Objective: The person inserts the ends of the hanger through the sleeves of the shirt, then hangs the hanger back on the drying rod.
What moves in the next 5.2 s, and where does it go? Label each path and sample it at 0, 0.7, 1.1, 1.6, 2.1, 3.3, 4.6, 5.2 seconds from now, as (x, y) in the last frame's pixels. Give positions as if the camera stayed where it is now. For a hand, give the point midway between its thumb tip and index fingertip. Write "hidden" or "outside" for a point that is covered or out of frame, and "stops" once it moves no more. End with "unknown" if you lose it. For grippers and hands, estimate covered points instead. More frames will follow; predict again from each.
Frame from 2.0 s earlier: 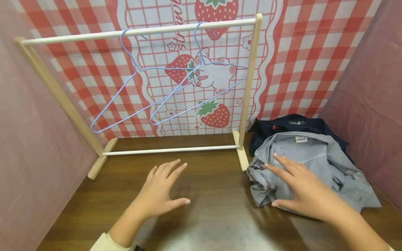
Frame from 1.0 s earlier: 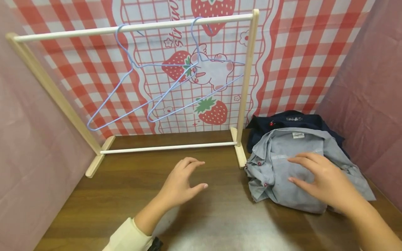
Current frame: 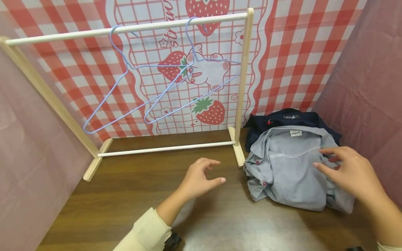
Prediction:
light gray shirt: (296, 167) (296, 167) (296, 167) (296, 167) (296, 166) (293, 166) (273, 162) (261, 161)
left hand: (226, 171) (241, 171) (243, 168) (250, 166) (259, 163) (257, 163) (242, 157) (231, 156)
right hand: (319, 159) (336, 156) (355, 154) unknown

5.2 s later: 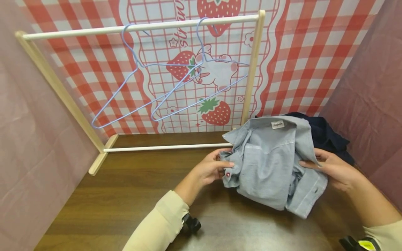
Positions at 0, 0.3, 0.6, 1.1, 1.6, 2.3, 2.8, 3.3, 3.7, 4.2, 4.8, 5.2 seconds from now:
light gray shirt: (271, 163) (261, 162) (253, 161) (243, 161) (231, 160) (219, 160) (220, 165) (220, 169) stops
left hand: (236, 157) (229, 157) (223, 158) (214, 157) (203, 159) (191, 162) (191, 164) (191, 170) (191, 170) (186, 165) (193, 152) (196, 148)
right hand: (303, 159) (293, 157) (285, 155) (272, 153) (259, 151) (249, 153) (255, 155) (256, 161) (258, 160) (265, 157) (262, 152) (256, 155)

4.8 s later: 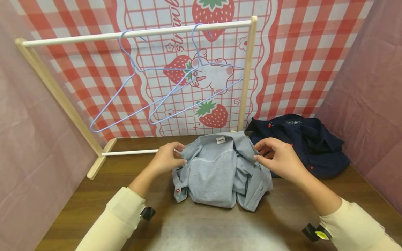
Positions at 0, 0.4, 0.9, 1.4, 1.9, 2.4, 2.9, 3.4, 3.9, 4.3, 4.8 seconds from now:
light gray shirt: (217, 170) (218, 170) (218, 170) (217, 169) (217, 168) (217, 168) (219, 159) (221, 151) (219, 166) (220, 169) (220, 169)
left hand: (190, 154) (193, 150) (193, 151) (189, 145) (179, 144) (178, 145) (174, 127) (173, 119) (176, 138) (182, 155) (183, 157)
right hand: (258, 153) (252, 156) (250, 153) (248, 154) (260, 147) (275, 135) (285, 116) (293, 94) (278, 126) (277, 134) (274, 133)

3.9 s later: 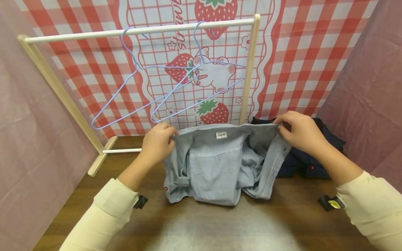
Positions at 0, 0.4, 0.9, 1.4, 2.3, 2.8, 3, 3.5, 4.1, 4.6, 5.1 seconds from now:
light blue wire hanger: (141, 85) (141, 85) (141, 85) (141, 85) (141, 85) (141, 85) (141, 85) (141, 85) (143, 86) (139, 79) (131, 88)
left hand: (178, 137) (183, 153) (184, 155) (178, 151) (144, 128) (124, 113) (118, 106) (122, 97) (124, 92) (121, 85) (113, 93)
right hand: (280, 126) (278, 133) (276, 132) (275, 131) (276, 132) (276, 132) (275, 131) (274, 132) stops

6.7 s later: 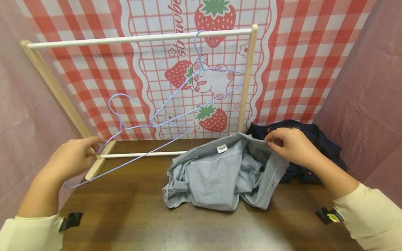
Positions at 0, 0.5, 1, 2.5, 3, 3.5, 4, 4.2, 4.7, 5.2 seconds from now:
light blue wire hanger: (127, 144) (133, 150) (160, 157) (204, 165) (215, 160) (226, 160) (224, 159) (224, 158) (222, 153) (226, 151)
left hand: (106, 149) (111, 157) (132, 159) (186, 169) (198, 166) (208, 165) (205, 163) (204, 162) (201, 157) (205, 156)
right hand: (270, 143) (271, 144) (271, 143) (264, 152) (248, 162) (235, 167) (238, 170) (247, 148) (259, 134) (250, 133)

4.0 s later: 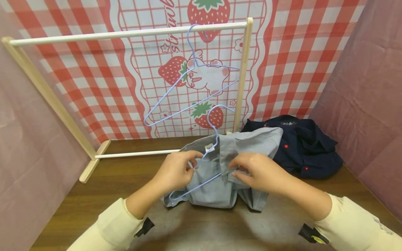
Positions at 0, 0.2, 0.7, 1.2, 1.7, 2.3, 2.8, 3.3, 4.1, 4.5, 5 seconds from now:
light blue wire hanger: (221, 157) (221, 157) (218, 152) (223, 149) (225, 152) (227, 154) (229, 157) (234, 162) (234, 161) (235, 158) (234, 153)
left hand: (201, 162) (201, 161) (197, 156) (202, 155) (202, 157) (204, 158) (206, 160) (199, 160) (179, 157) (171, 148) (167, 149)
right hand: (235, 168) (244, 146) (256, 131) (246, 131) (242, 138) (242, 140) (244, 142) (250, 145) (251, 144) (252, 143) (252, 137)

